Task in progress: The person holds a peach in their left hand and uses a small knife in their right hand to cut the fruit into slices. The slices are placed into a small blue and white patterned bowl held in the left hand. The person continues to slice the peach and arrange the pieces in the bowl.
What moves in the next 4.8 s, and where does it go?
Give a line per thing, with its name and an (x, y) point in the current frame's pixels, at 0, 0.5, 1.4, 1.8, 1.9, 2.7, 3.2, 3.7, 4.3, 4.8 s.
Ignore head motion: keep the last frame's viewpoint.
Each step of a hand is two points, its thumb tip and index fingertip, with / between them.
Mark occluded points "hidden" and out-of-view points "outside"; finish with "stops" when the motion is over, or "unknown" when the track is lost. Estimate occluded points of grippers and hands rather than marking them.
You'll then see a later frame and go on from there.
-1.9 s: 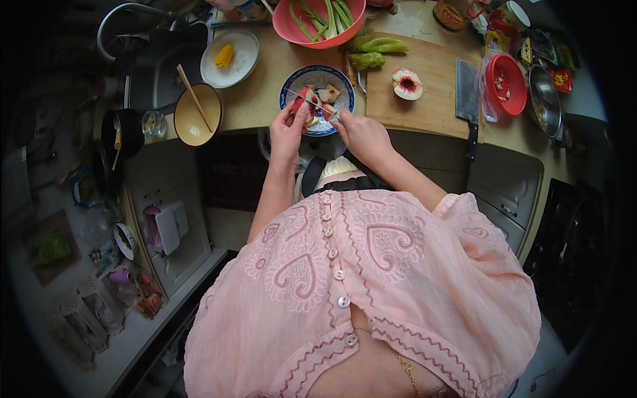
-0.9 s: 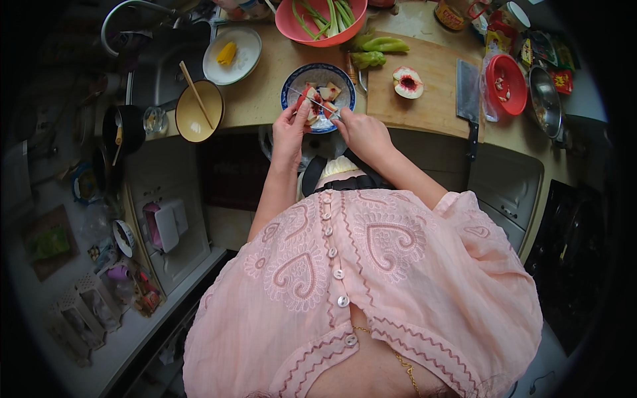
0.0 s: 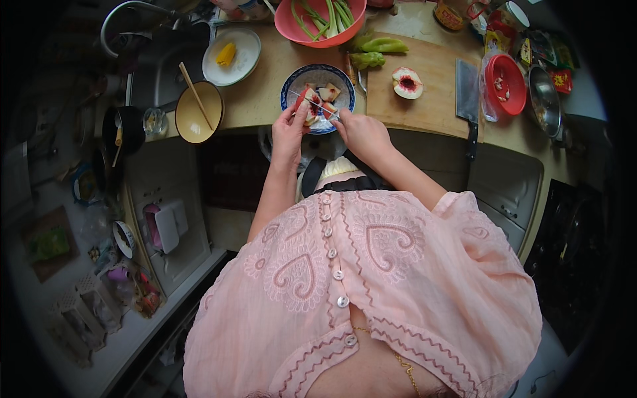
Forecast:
left hand: (304, 105)/(308, 102) (307, 105)/(311, 102) (283, 104)/(302, 97) (284, 104)/(304, 95) (285, 104)/(303, 95) (291, 105)/(306, 96) unknown
right hand: (334, 123)/(346, 121) (334, 121)/(347, 121) (342, 113)/(341, 126) (340, 112)/(342, 129) (340, 110)/(343, 128) (339, 111)/(344, 129) (339, 110)/(343, 130) (336, 111)/(342, 130) (331, 109)/(336, 126) (329, 108)/(332, 125)

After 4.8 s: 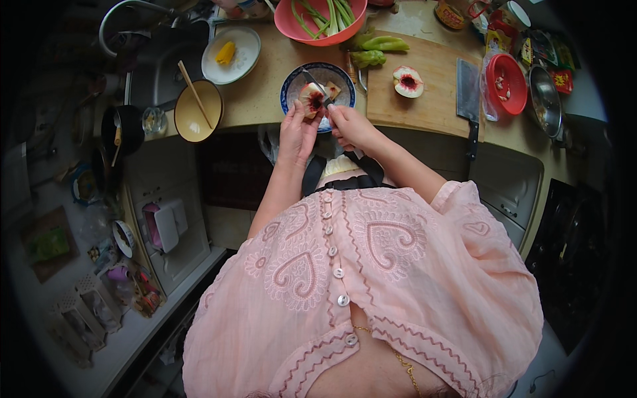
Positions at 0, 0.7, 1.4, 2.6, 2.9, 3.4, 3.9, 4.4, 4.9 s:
right hand: (329, 107)/(332, 124) (333, 107)/(336, 124) (336, 105)/(337, 118) (340, 116)/(350, 119) (342, 112)/(353, 115) (346, 113)/(356, 116) (341, 113)/(351, 116) (340, 115)/(350, 116) (339, 118)/(340, 114)

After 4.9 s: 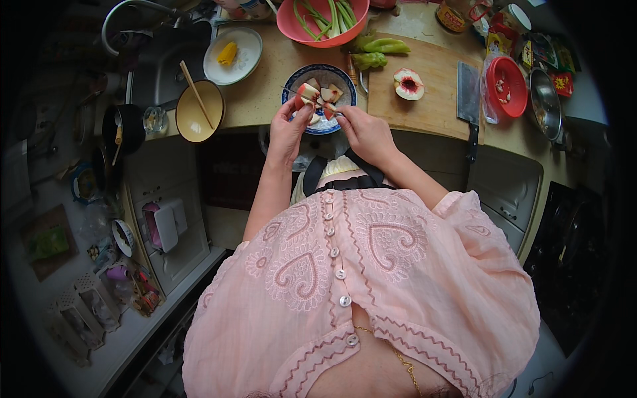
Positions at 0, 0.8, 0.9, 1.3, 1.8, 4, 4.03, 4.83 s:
left hand: (308, 107)/(304, 95) (316, 109)/(302, 97) (314, 110)/(292, 97) (313, 111)/(286, 95) (313, 107)/(303, 95) (313, 107)/(310, 103) stops

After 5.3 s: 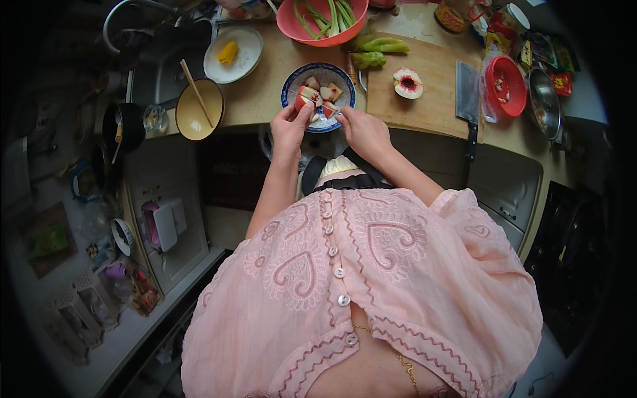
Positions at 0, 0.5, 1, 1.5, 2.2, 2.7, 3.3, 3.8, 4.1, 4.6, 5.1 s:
small paring knife: (323, 106) (322, 105) (324, 104) (324, 106) (325, 105) (323, 104) (323, 106) (324, 106) (325, 104) (335, 100) (324, 98)
left hand: (310, 104)/(306, 101) (316, 106)/(303, 99) (320, 108)/(304, 100) (315, 105)/(302, 99) (319, 107)/(307, 99) (314, 108)/(309, 99) (318, 107)/(292, 97) (320, 108)/(296, 97) (321, 109)/(298, 96) (307, 107)/(297, 96) (301, 103)/(302, 90)

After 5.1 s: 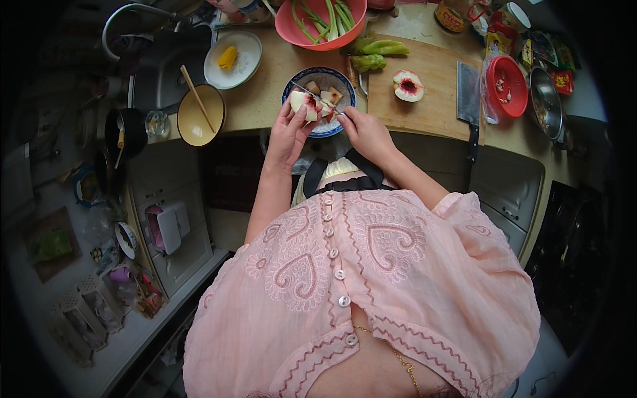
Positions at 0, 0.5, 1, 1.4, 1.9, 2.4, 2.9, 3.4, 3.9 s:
left hand: (301, 107)/(302, 95) (299, 108)/(295, 97) (303, 107)/(290, 101) (304, 108)/(290, 102) (308, 110)/(294, 104) (308, 109)/(295, 105) (311, 110)/(300, 105) stops

